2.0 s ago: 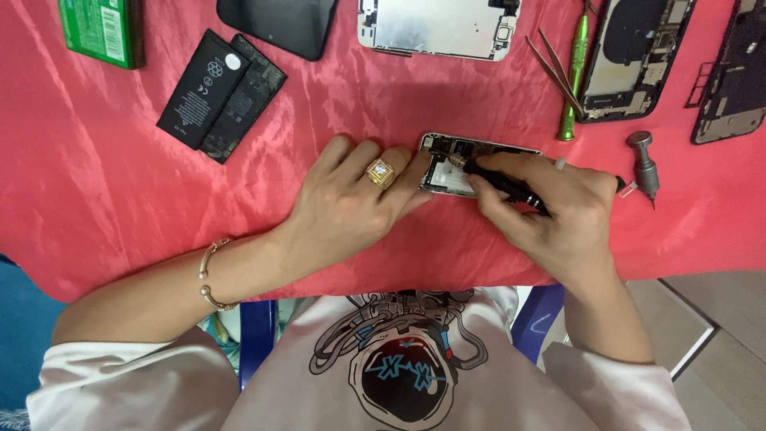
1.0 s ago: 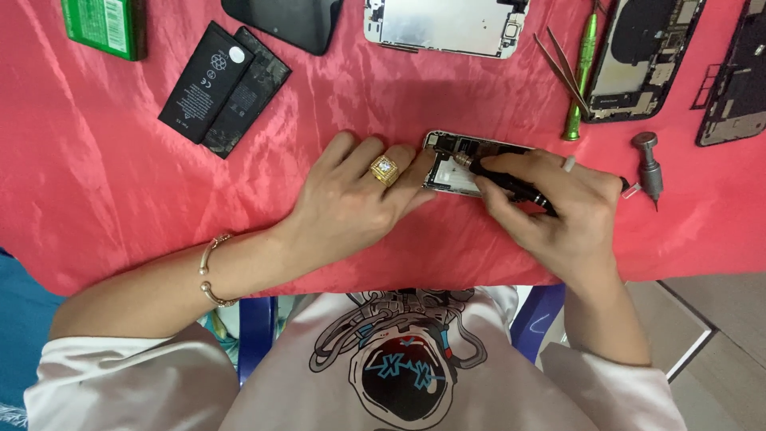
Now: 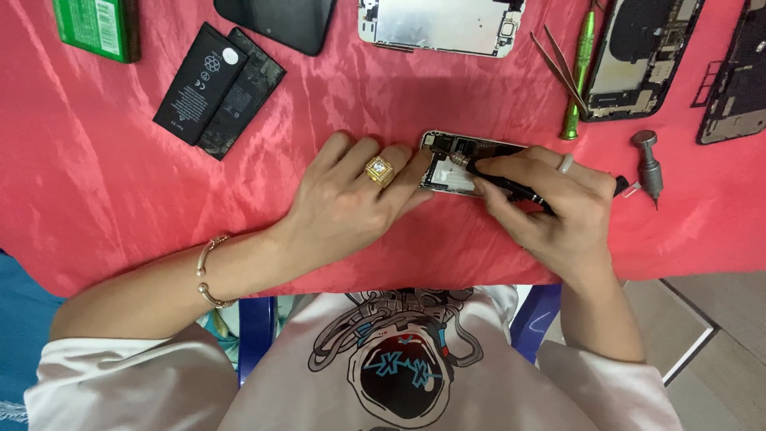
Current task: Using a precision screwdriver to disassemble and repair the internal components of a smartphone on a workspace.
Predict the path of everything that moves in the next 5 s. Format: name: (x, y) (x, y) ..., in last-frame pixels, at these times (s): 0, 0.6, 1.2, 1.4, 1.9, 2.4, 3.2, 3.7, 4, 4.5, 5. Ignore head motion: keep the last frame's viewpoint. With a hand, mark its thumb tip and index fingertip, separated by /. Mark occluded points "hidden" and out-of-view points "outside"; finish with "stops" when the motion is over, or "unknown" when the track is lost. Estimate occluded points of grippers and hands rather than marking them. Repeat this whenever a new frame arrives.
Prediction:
black precision screwdriver: (500, 181) (501, 182) (501, 181) (500, 181) (501, 182) (501, 181) (500, 183) (519, 190) (520, 206) (515, 212) (520, 224)
left hand: (438, 183)/(424, 149) (439, 183)/(425, 147) (438, 183)/(423, 150) (439, 181)/(424, 149) (439, 184)/(424, 151) (443, 189)/(426, 152) (444, 190)/(426, 154) (439, 196)/(429, 165) (429, 187)/(424, 163) (422, 193)/(424, 181) (430, 212)/(432, 209)
right hand: (478, 176)/(483, 167) (479, 175)/(484, 169) (478, 178)/(483, 168) (480, 178)/(485, 168) (479, 180)/(483, 167) (481, 179)/(487, 167) (479, 184)/(487, 167) (496, 189)/(503, 173) (496, 201)/(504, 190) (491, 213)/(498, 196) (494, 222)/(495, 207)

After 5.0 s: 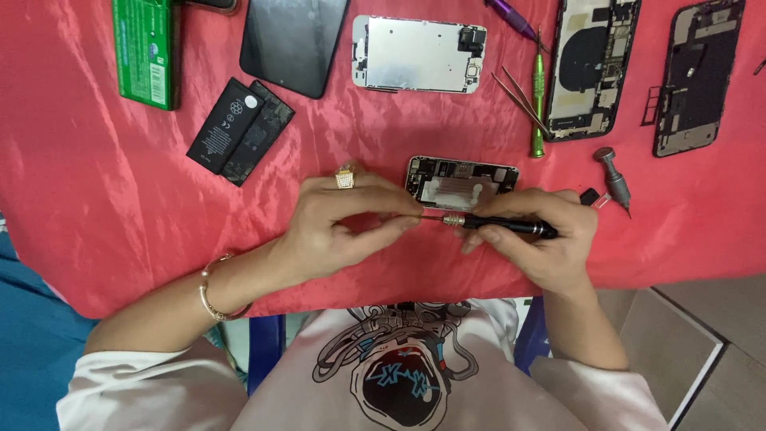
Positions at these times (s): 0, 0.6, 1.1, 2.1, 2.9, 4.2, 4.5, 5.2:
black precision screwdriver: (493, 223) (491, 241) (497, 253) (488, 251) (484, 227) (463, 220) (462, 212) (521, 253)
left hand: (416, 215)/(418, 212) (417, 235)/(419, 234) (412, 241)/(418, 239) (416, 240)/(425, 240) (413, 216)/(418, 215) (404, 211)/(408, 211) (407, 206)/(408, 207) (452, 257)/(462, 255)
right hand: (473, 225)/(474, 212) (469, 236)/(461, 226) (470, 243)/(468, 239) (468, 253)/(472, 231) (471, 234)/(468, 211) unknown

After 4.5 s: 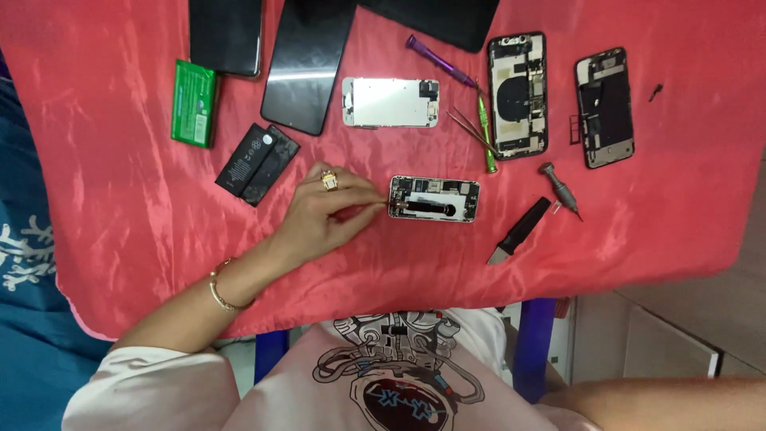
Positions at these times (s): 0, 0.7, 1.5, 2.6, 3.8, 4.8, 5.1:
black precision screwdriver: (423, 206) (463, 223) (494, 142) (474, 159) (463, 168) (470, 162) (473, 159)
left hand: (380, 204)/(381, 204) (409, 223)/(417, 224) (425, 154)/(426, 150) (422, 160)/(424, 159) (425, 173)/(423, 164) (423, 165)/(422, 158) (422, 165)/(420, 160)

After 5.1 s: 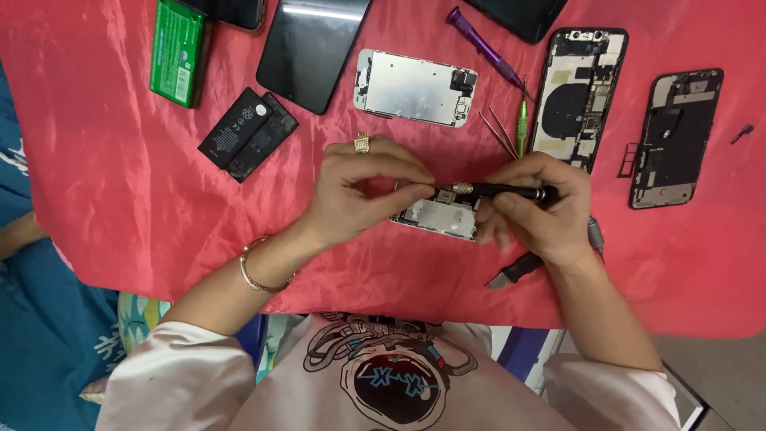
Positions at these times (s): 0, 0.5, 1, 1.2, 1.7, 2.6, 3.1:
black precision screwdriver: (497, 190) (499, 196) (511, 196) (502, 202) (463, 175) (443, 168) (441, 166)
small opened white phone body: (438, 212) (438, 212) (438, 212) (438, 213) (438, 167) stops
left hand: (433, 190)/(432, 185) (438, 199)/(438, 189) (411, 239)/(421, 173) (400, 235)/(409, 178) (395, 202)/(391, 141) (392, 191)/(384, 135) (392, 190)/(382, 134)
right hand: (492, 198)/(489, 183) (487, 201)/(488, 179) (495, 205)/(498, 182) (483, 213)/(485, 191) (444, 180)/(439, 162) (427, 169)/(432, 157) (425, 167)/(430, 157)

